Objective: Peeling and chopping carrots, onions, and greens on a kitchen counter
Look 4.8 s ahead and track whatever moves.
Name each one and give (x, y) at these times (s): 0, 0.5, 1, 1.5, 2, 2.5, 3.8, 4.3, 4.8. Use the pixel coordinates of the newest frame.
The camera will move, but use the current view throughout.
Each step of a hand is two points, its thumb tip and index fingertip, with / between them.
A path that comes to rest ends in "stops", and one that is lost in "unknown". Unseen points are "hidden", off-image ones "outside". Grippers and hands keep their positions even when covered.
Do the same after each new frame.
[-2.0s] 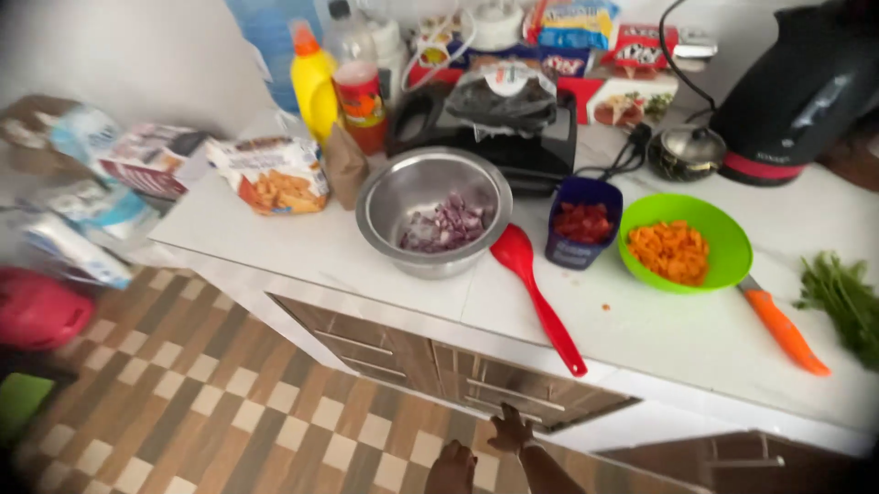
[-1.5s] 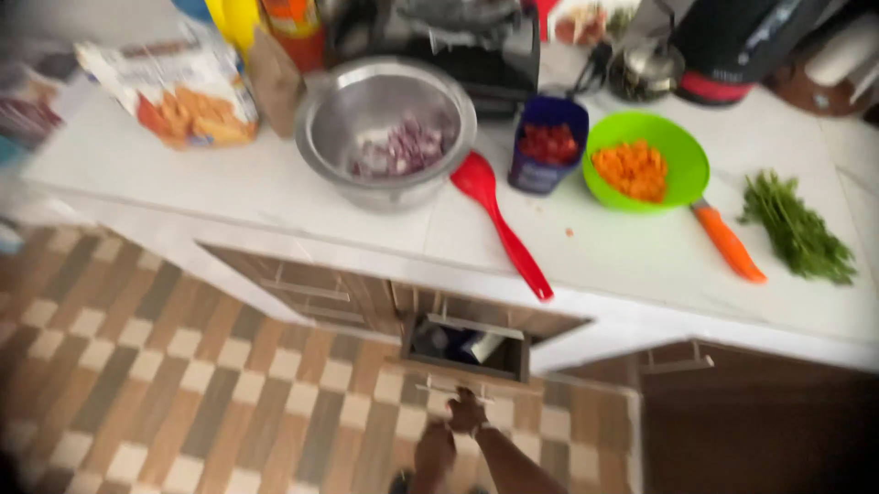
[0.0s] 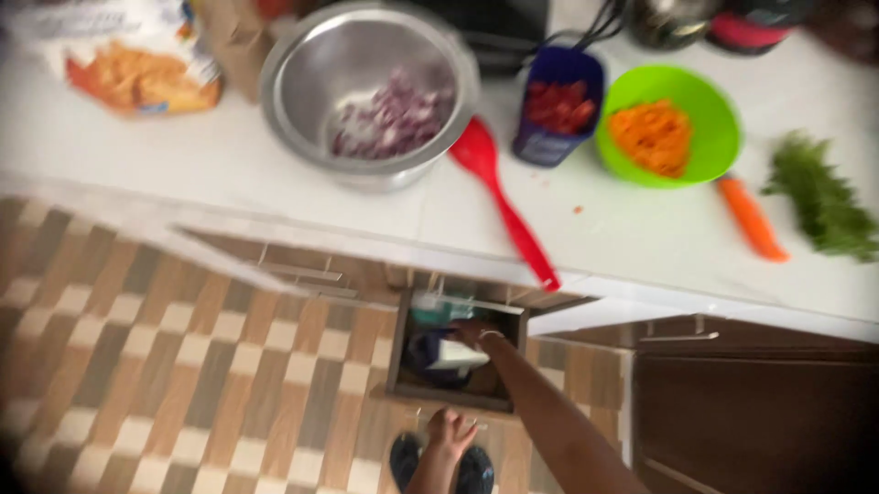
brown drawer with metal handle: (452, 376) (445, 329) hidden hidden hidden hidden hidden hidden hidden
wide dark blue plastic tub: (449, 350) (481, 382) outside outside outside outside (857, 109) outside outside
orange-handled knife: (731, 189) (731, 189) (731, 189) (712, 157) outside outside outside outside outside
bunch of leafy green herbs: (821, 199) (821, 199) (821, 199) (821, 199) (821, 199) (821, 199) outside outside outside
left hand: (454, 408)/(455, 409) (445, 352)/(451, 347) (699, 392)/(690, 404) (714, 191)/(679, 154) outside/(845, 146) outside outside outside outside
right hand: (452, 325)/(448, 326) (499, 363)/(502, 360) outside outside outside outside (842, 157)/(834, 157) outside (863, 120)/(851, 134)

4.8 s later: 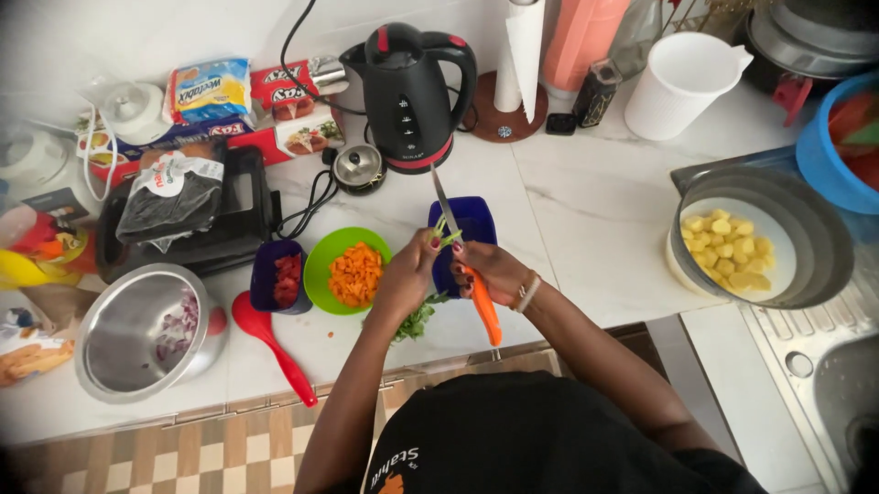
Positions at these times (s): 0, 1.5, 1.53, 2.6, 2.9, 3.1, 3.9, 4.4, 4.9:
left hand: (438, 241)/(441, 230) (433, 260)/(444, 233) (436, 262)/(443, 230) (441, 272)/(448, 243) (437, 263)/(442, 237) (451, 268)/(454, 243) (454, 261)/(454, 244) (448, 255)/(440, 227) (446, 262)/(449, 238)
right hand: (456, 249)/(458, 256) (458, 232)/(457, 262) (458, 230)/(457, 261) (449, 242)/(455, 263) (464, 233)/(467, 265) (447, 245)/(452, 260) (447, 240)/(452, 268) (463, 229)/(463, 266) (447, 254)/(454, 262)

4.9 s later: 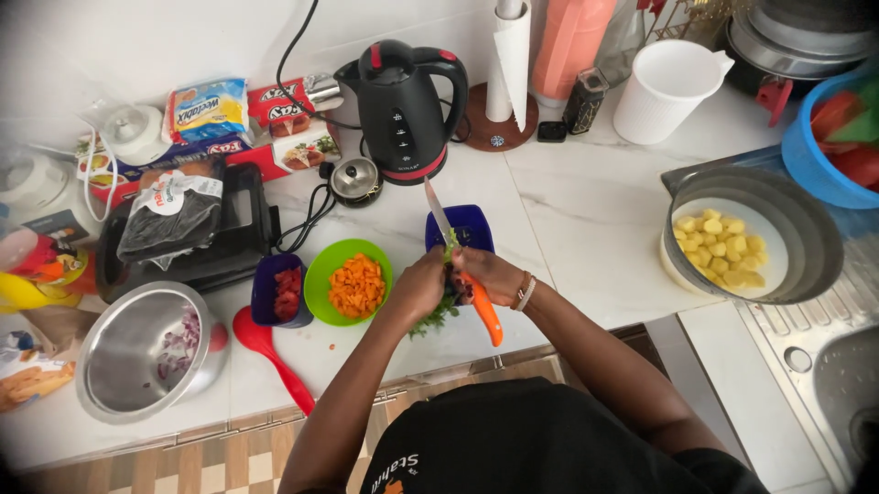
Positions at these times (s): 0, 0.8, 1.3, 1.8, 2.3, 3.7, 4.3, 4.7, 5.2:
bunch of leafy green herbs: (439, 299) (437, 299) (440, 295) (438, 292) (448, 287) (437, 288) (437, 273) (447, 261) (452, 261)
left hand: (445, 268)/(447, 244) (449, 260)/(442, 230) (461, 257)/(453, 258) (463, 259)/(453, 234) (451, 261)/(460, 239) (442, 263)/(438, 231) (436, 261)/(431, 236) (435, 265)/(440, 230) (436, 264)/(447, 242)
right hand: (445, 260)/(453, 268) (460, 240)/(467, 267) (451, 245)/(459, 269) (451, 246)/(461, 262) (455, 240)/(463, 254) (446, 247)/(454, 265) (453, 230)/(453, 250) (443, 250)/(460, 260) (448, 235)/(455, 259)

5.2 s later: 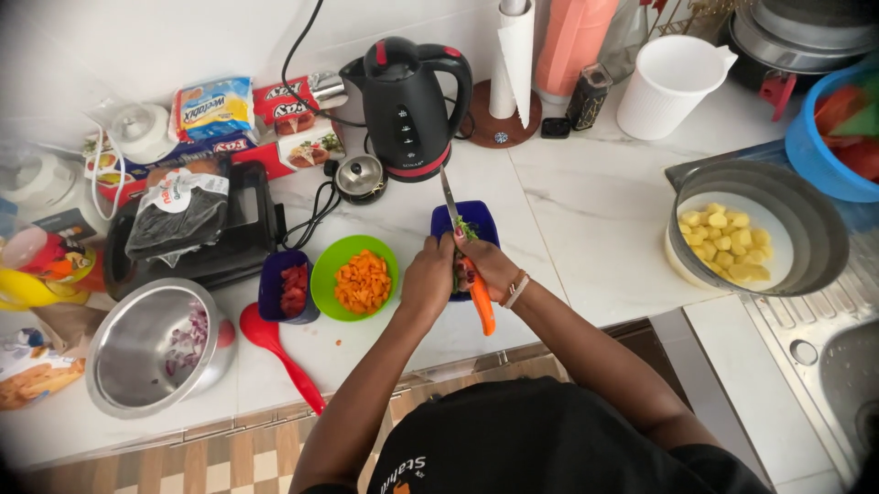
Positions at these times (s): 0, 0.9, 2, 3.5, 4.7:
left hand: (442, 260)/(453, 238) (452, 253)/(448, 248) (443, 264)/(451, 234) (459, 268)/(440, 232) (463, 257)/(451, 232)

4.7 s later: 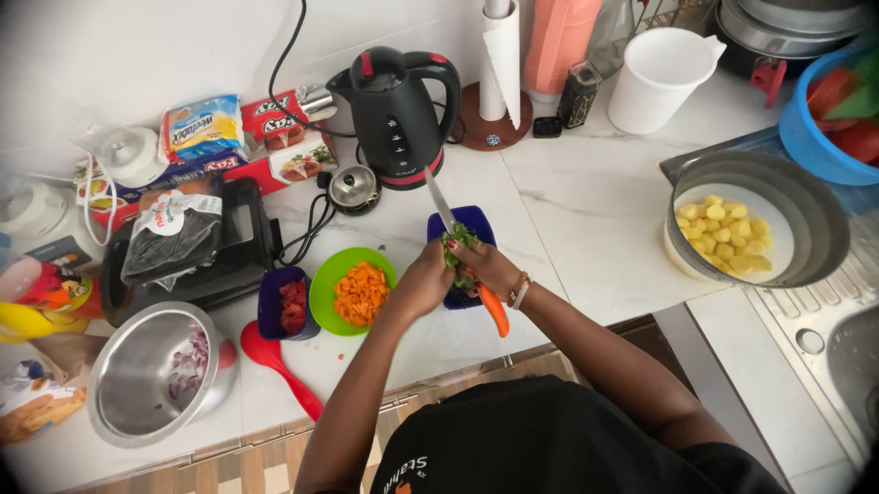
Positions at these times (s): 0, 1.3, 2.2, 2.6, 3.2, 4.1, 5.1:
orange-handled knife: (464, 254) (465, 258) (463, 260) (465, 250) (463, 264) (464, 273) (467, 256)
left hand: (461, 263)/(447, 237) (456, 256)/(457, 251) (469, 267)/(441, 238) (451, 268)/(456, 246) (454, 259)/(451, 242) (441, 272)/(443, 254) (455, 270)/(452, 253)
right hand: (449, 245)/(458, 261) (450, 251)/(459, 270) (449, 252)/(466, 276) (442, 247)/(458, 259) (439, 238)/(454, 270) (452, 246)/(471, 290) (450, 254)/(458, 268)

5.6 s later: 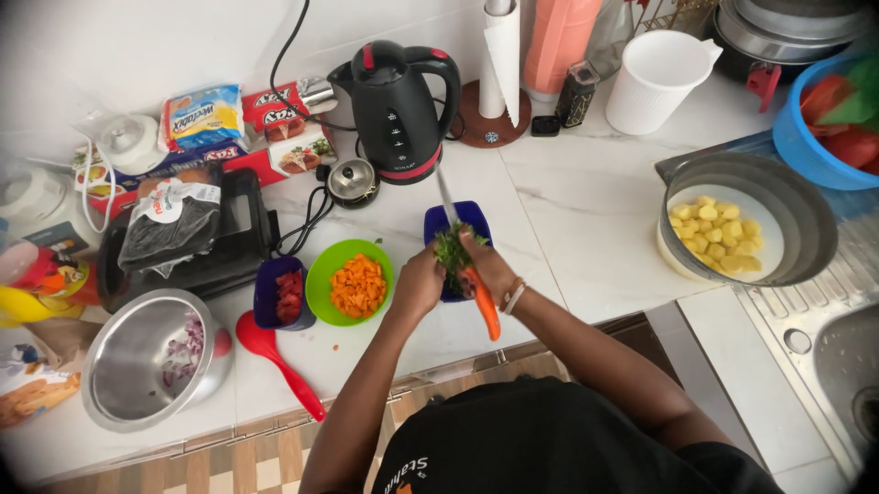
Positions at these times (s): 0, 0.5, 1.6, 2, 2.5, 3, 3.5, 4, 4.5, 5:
orange-handled knife: (466, 254) (457, 261) (457, 257) (459, 245) (456, 251) (460, 253) (459, 250) (471, 231) (471, 229) (473, 224)
bunch of leafy green herbs: (453, 252) (458, 246) (448, 250) (455, 236) (454, 246) (452, 248) (457, 244) (458, 235) (463, 236) (465, 230)
left hand: (440, 261)/(444, 239) (440, 261)/(442, 247) (434, 255)/(442, 245) (444, 259)/(450, 242) (441, 257)/(449, 235) (430, 248)/(440, 240) (436, 254)/(441, 252) (436, 251)/(441, 255) (445, 266)/(452, 263) (453, 259)/(448, 242)
right hand: (456, 234)/(458, 264) (449, 246)/(460, 274) (447, 232)/(458, 268) (439, 235)/(451, 253) (435, 232)/(448, 262) (451, 233)/(453, 261) (446, 237)/(459, 259) (456, 245)/(481, 250) (460, 244)/(484, 243) (461, 239)/(481, 238)

